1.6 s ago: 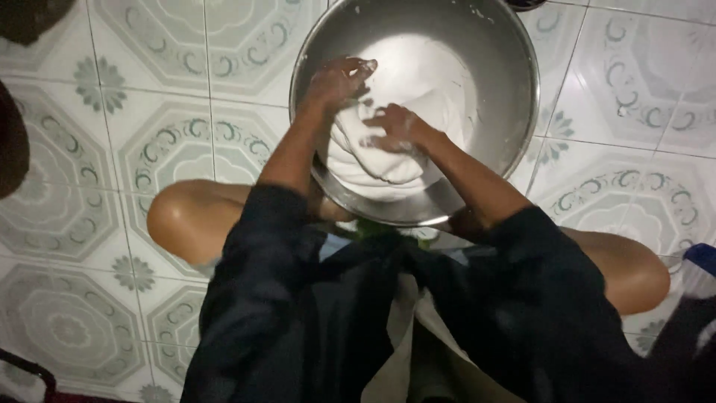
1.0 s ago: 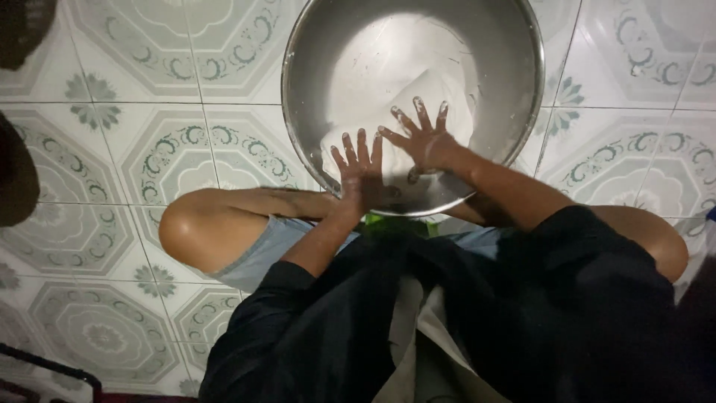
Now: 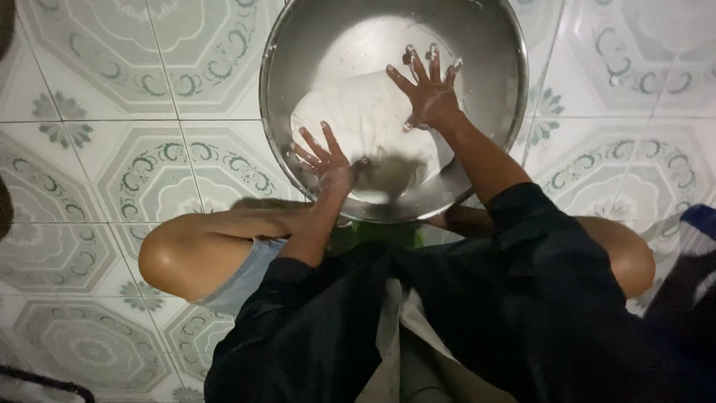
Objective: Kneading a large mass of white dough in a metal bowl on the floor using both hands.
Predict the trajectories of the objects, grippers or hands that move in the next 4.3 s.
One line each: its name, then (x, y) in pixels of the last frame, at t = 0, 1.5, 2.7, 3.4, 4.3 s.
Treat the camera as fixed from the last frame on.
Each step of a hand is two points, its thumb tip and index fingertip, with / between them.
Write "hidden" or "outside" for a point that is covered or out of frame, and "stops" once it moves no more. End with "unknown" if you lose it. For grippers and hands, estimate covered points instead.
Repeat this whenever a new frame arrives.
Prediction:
white dough: (369, 129) (362, 119) (381, 147) (365, 132) (356, 99)
left hand: (356, 161)/(321, 125) (374, 61)/(365, 58) (372, 198)/(357, 148) (349, 161)/(336, 101) (316, 90)/(346, 54)
right hand: (391, 132)/(391, 67) (370, 45)/(385, 67) (394, 184)/(365, 137) (372, 152)/(372, 78) (371, 101)/(411, 62)

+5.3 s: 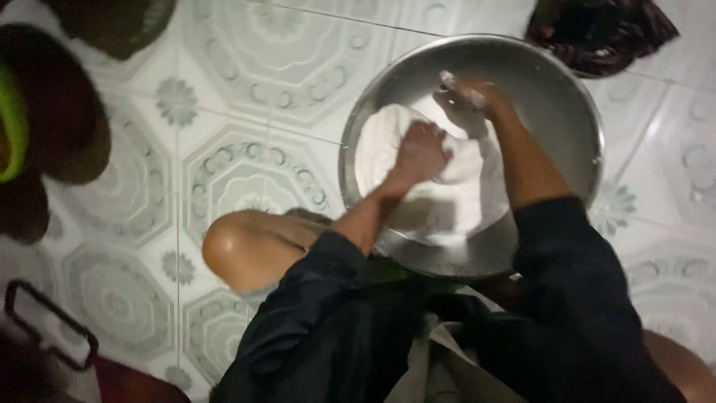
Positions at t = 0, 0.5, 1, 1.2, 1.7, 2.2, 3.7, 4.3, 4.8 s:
white dough: (425, 174) (416, 216) (435, 210) (438, 192) (434, 189) (429, 177) (430, 183) (438, 198) (456, 198)
left hand: (452, 151)/(440, 137) (410, 158)/(407, 149) (417, 251)/(412, 201) (410, 224)/(413, 188) (408, 199)/(425, 165) (398, 198)/(394, 153) (426, 120)/(412, 128) (398, 200)/(395, 183) (427, 254)/(414, 196)
right hand: (438, 80)/(448, 95) (398, 197)/(402, 176) (426, 253)/(425, 194) (418, 230)/(416, 186) (426, 212)/(429, 168) (436, 190)/(451, 134) (419, 182)/(426, 164) (381, 183)/(383, 173) (431, 246)/(444, 188)

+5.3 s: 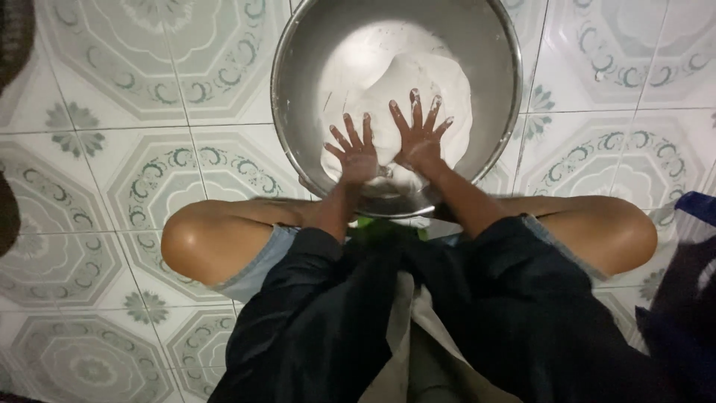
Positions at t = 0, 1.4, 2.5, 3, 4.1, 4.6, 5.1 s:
white dough: (399, 121) (418, 121) (411, 153) (398, 161) (383, 120) (380, 89) (370, 92)
left hand: (381, 155)/(364, 115) (437, 36)/(443, 21) (416, 76)/(403, 89) (391, 206)/(386, 154) (389, 175)/(353, 131) (341, 128)/(359, 80) (355, 66)/(355, 40)
right hand: (396, 152)/(390, 101) (449, 71)/(464, 68) (379, 137)/(381, 119) (399, 197)/(389, 144) (432, 138)/(432, 73) (415, 99)/(444, 68) outside

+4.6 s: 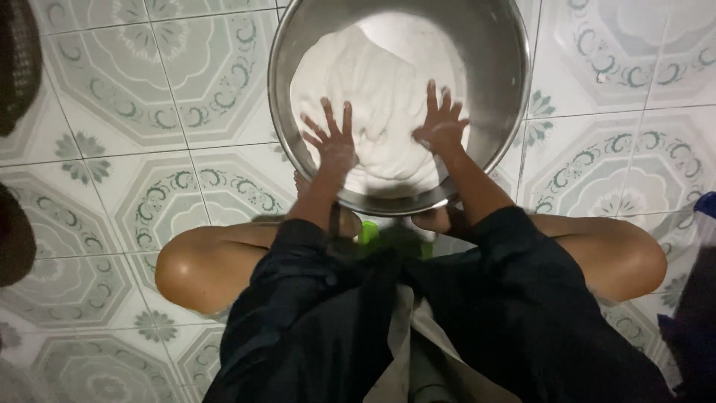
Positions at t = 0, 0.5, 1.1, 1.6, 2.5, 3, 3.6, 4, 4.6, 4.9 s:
white dough: (369, 110) (360, 112) (365, 135) (373, 161) (379, 137) (370, 138) (359, 112) (357, 107) (361, 93) (355, 106)
left hand: (334, 149)/(348, 103) (342, 90)/(341, 65) (372, 87)/(361, 83) (322, 93)/(317, 102) (376, 179)/(355, 128) (351, 161)/(344, 110) (355, 146)/(327, 97) (363, 164)/(342, 101) (354, 141)/(352, 79) (333, 131)/(327, 79)
right hand: (405, 118)/(431, 87) (372, 19)/(391, 15) (374, 60)/(378, 61) (330, 133)/(336, 126) (384, 161)/(363, 120) (383, 151)/(379, 94) (384, 71)/(394, 51) (393, 152)/(420, 89) (383, 136)/(424, 89) (377, 104)/(414, 70)

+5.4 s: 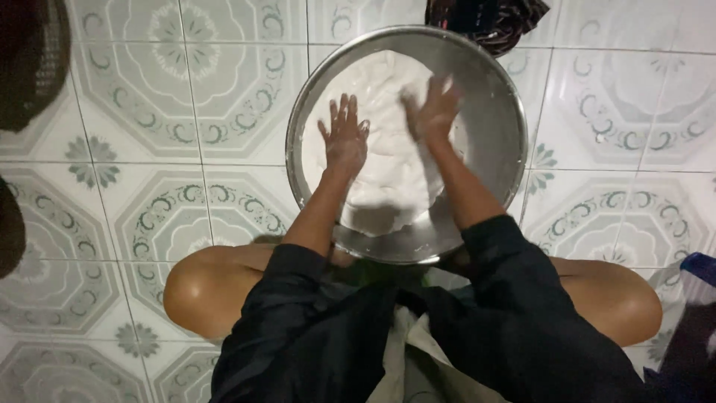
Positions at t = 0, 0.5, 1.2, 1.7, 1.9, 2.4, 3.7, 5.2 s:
white dough: (375, 140) (376, 140) (389, 172) (397, 166) (397, 183) (407, 181) (403, 173) (406, 158)
left hand: (365, 125)/(356, 99) (416, 71)/(403, 63) (371, 75)/(352, 90) (400, 212)/(381, 187) (370, 230)/(369, 222) (361, 193)/(357, 174) (358, 181)/(344, 163) (357, 137)/(352, 122)
right hand: (403, 96)/(430, 80) (396, 124)/(407, 106) (366, 163)/(359, 144) (315, 158)/(321, 153) (326, 209)/(329, 193) (385, 190)/(392, 156) (389, 160)/(410, 135) (389, 159)/(423, 123)

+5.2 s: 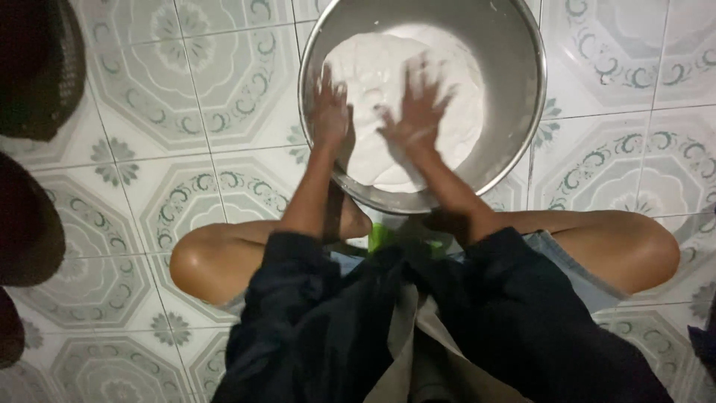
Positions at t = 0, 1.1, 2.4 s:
white dough: (394, 110) (380, 105) (392, 122)
left hand: (345, 97)/(338, 82) (360, 131)/(349, 111) (306, 132)/(326, 125)
right hand: (378, 113)/(407, 71) (384, 84)/(388, 53) (382, 171)/(385, 177)

